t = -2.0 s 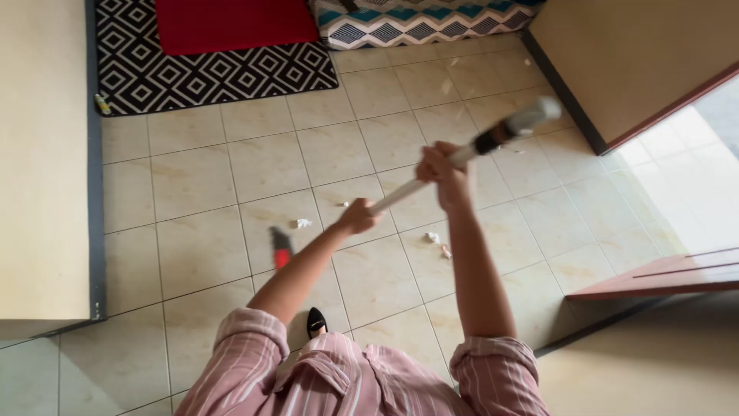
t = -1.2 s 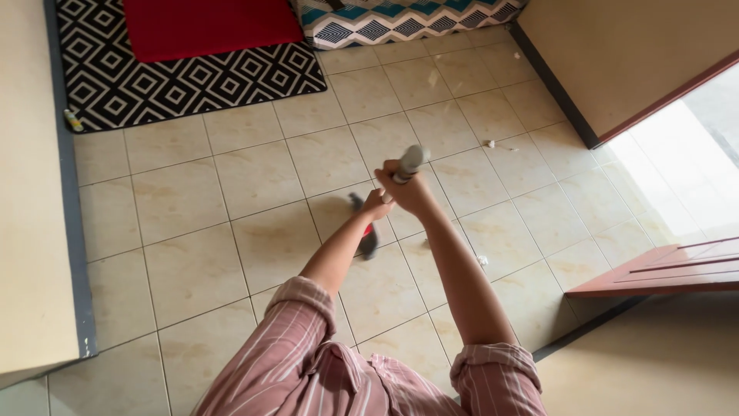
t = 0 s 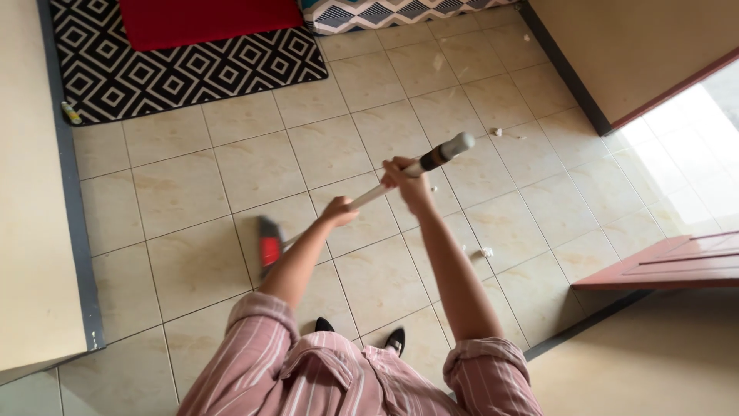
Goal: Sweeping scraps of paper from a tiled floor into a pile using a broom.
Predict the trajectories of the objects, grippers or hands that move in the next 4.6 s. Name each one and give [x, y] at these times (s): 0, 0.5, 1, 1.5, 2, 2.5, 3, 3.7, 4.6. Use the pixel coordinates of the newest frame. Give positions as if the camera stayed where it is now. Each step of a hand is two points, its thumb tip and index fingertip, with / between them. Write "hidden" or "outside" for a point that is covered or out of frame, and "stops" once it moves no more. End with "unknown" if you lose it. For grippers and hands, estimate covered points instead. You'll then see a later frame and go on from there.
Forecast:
broom with red and gray head and white handle: [368, 196] [407, 194] [420, 181] [318, 193] [382, 165] [411, 156] [316, 182] [382, 181] [291, 184]
left hand: [360, 211]/[354, 211] [425, 191]/[422, 185] [403, 200]/[395, 199] [309, 202]/[307, 206] [392, 172]/[387, 169] [410, 178]/[401, 181] [309, 194]/[307, 197] [414, 184]/[415, 169] [285, 200]/[278, 199]
right hand: [383, 163]/[392, 177] [404, 173]/[413, 182] [468, 125]/[481, 147] [331, 167]/[338, 178] [377, 133]/[387, 146] [407, 92]/[420, 113] [328, 152]/[337, 165] [358, 162]/[371, 166] [304, 157]/[311, 166]

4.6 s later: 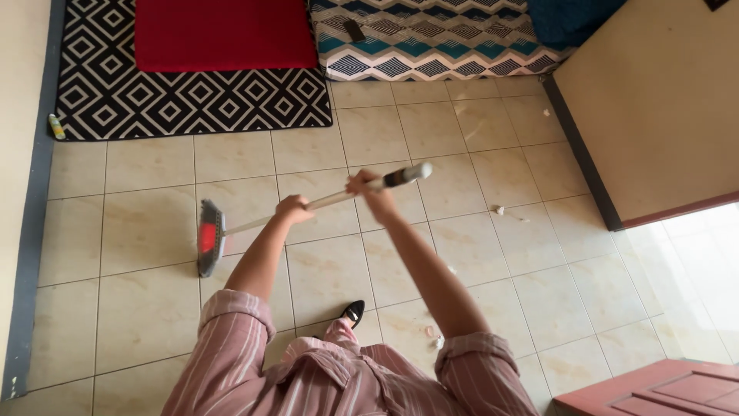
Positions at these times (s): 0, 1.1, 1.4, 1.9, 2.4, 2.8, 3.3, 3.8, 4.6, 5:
broom with red and gray head and white handle: [327, 201] [436, 191] [383, 175] [341, 180] [395, 191] [428, 179] [357, 186] [438, 201] [421, 177] [397, 190]
left hand: [315, 215]/[308, 213] [434, 206]/[428, 207] [368, 195]/[366, 189] [339, 192]/[331, 197] [426, 196]/[427, 195] [431, 198]/[423, 203] [347, 198]/[341, 200] [438, 216]/[432, 217] [403, 194]/[396, 195] [386, 202]/[380, 204]
right hand: [348, 178]/[353, 188] [439, 144]/[452, 163] [418, 125]/[427, 142] [356, 151]/[361, 163] [379, 159]/[387, 164] [431, 118]/[446, 133] [380, 164]/[383, 175] [449, 171]/[454, 184] [458, 135]/[460, 152] [422, 163]/[424, 175]

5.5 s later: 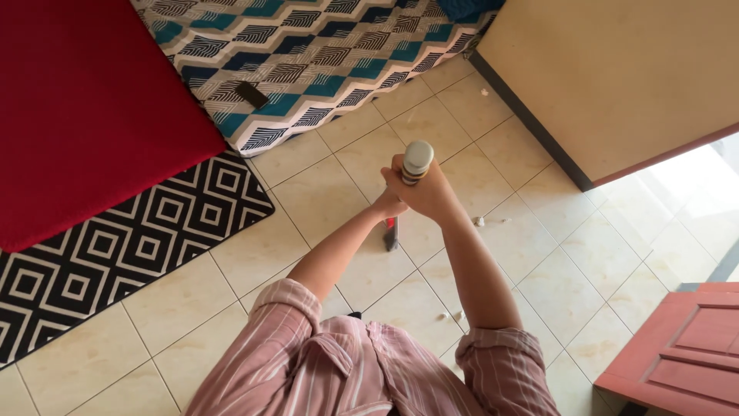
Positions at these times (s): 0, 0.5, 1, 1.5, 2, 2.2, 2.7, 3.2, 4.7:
broom with red and gray head and white handle: [403, 190] [380, 178] [385, 194] [439, 207] [410, 179] [398, 180] [455, 189] [489, 193] [475, 200]
left hand: [422, 195]/[428, 181] [368, 191]/[358, 195] [382, 204]/[378, 207] [444, 212]/[448, 211] [395, 192]/[388, 197] [384, 191]/[379, 194] [455, 199]/[461, 193] [463, 208]/[455, 211] [450, 213]/[441, 218]
right hand: [386, 172]/[398, 178] [405, 148]/[412, 164] [396, 168]/[403, 183] [438, 185]/[450, 198] [452, 144]/[452, 154] [426, 149]/[432, 165] [463, 163]/[472, 177] [546, 155]/[551, 175] [528, 166]/[529, 181]

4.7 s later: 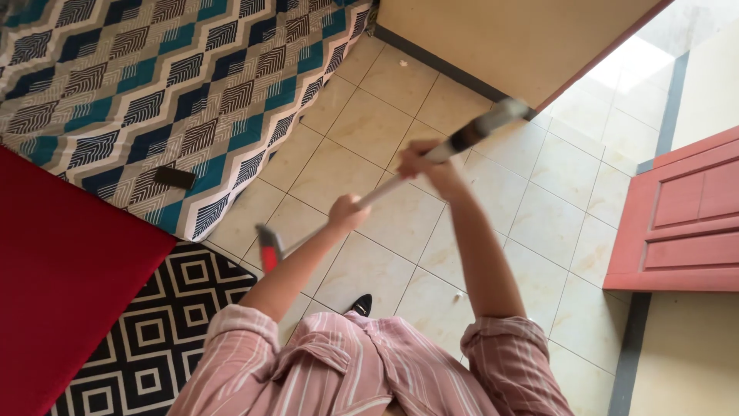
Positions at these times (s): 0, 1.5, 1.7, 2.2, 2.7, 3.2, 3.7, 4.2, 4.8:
broom with red and gray head and white handle: [378, 193] [342, 189] [368, 177] [430, 182] [396, 166] [368, 172] [393, 155] [338, 165] [393, 166]
left hand: [368, 205]/[362, 212] [339, 194]/[336, 198] [370, 182]/[366, 186] [442, 184]/[437, 181] [381, 182]/[375, 187] [376, 171]/[372, 179] [403, 170]/[402, 163] [334, 173]/[333, 177] [414, 163]/[412, 160]
right hand: [402, 153]/[411, 168] [354, 167]/[362, 181] [374, 161]/[384, 174] [409, 164]/[423, 175] [424, 121]/[427, 137] [364, 150]/[376, 162] [369, 136]/[384, 145] [345, 136]/[357, 150] [381, 151]/[394, 159]

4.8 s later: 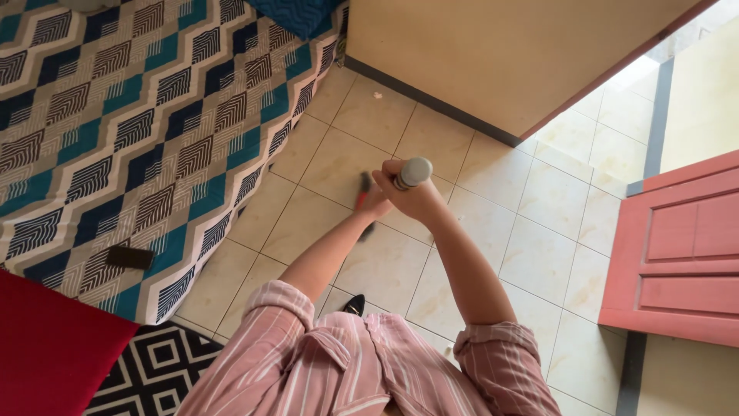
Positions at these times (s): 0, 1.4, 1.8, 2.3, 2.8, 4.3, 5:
broom with red and gray head and white handle: [387, 188] [382, 187] [415, 176] [357, 177] [414, 184] [415, 179] [383, 165]
left hand: [407, 184]/[406, 181] [399, 185]/[396, 186] [417, 181]/[414, 185] [355, 183]/[353, 186] [432, 187]/[433, 176] [436, 175]/[434, 171] [378, 170]/[373, 176]
right hand: [375, 174]/[388, 182] [373, 174]/[382, 184] [421, 144]/[432, 160] [371, 152]/[377, 168] [397, 167]/[411, 178] [397, 164]/[408, 172] [398, 142]/[409, 158]

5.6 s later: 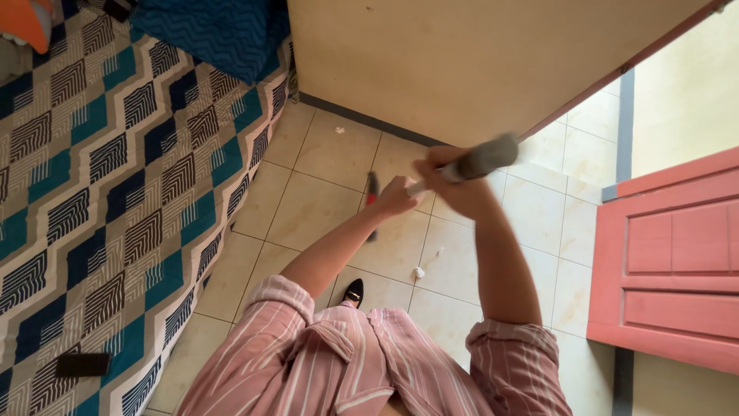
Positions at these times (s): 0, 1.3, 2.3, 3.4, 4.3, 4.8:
broom with red and gray head and white handle: [417, 187] [393, 180] [372, 177] [327, 168] [395, 149] [353, 150]
left hand: [422, 192]/[417, 196] [412, 181]/[412, 178] [375, 177]/[373, 182] [331, 168]/[329, 171] [382, 160]/[378, 163] [354, 155]/[348, 159]
right hand: [419, 166]/[434, 178] [375, 171]/[390, 181] [374, 165]/[385, 180] [329, 153]/[340, 165] [424, 104]/[438, 134] [358, 131]/[368, 145]

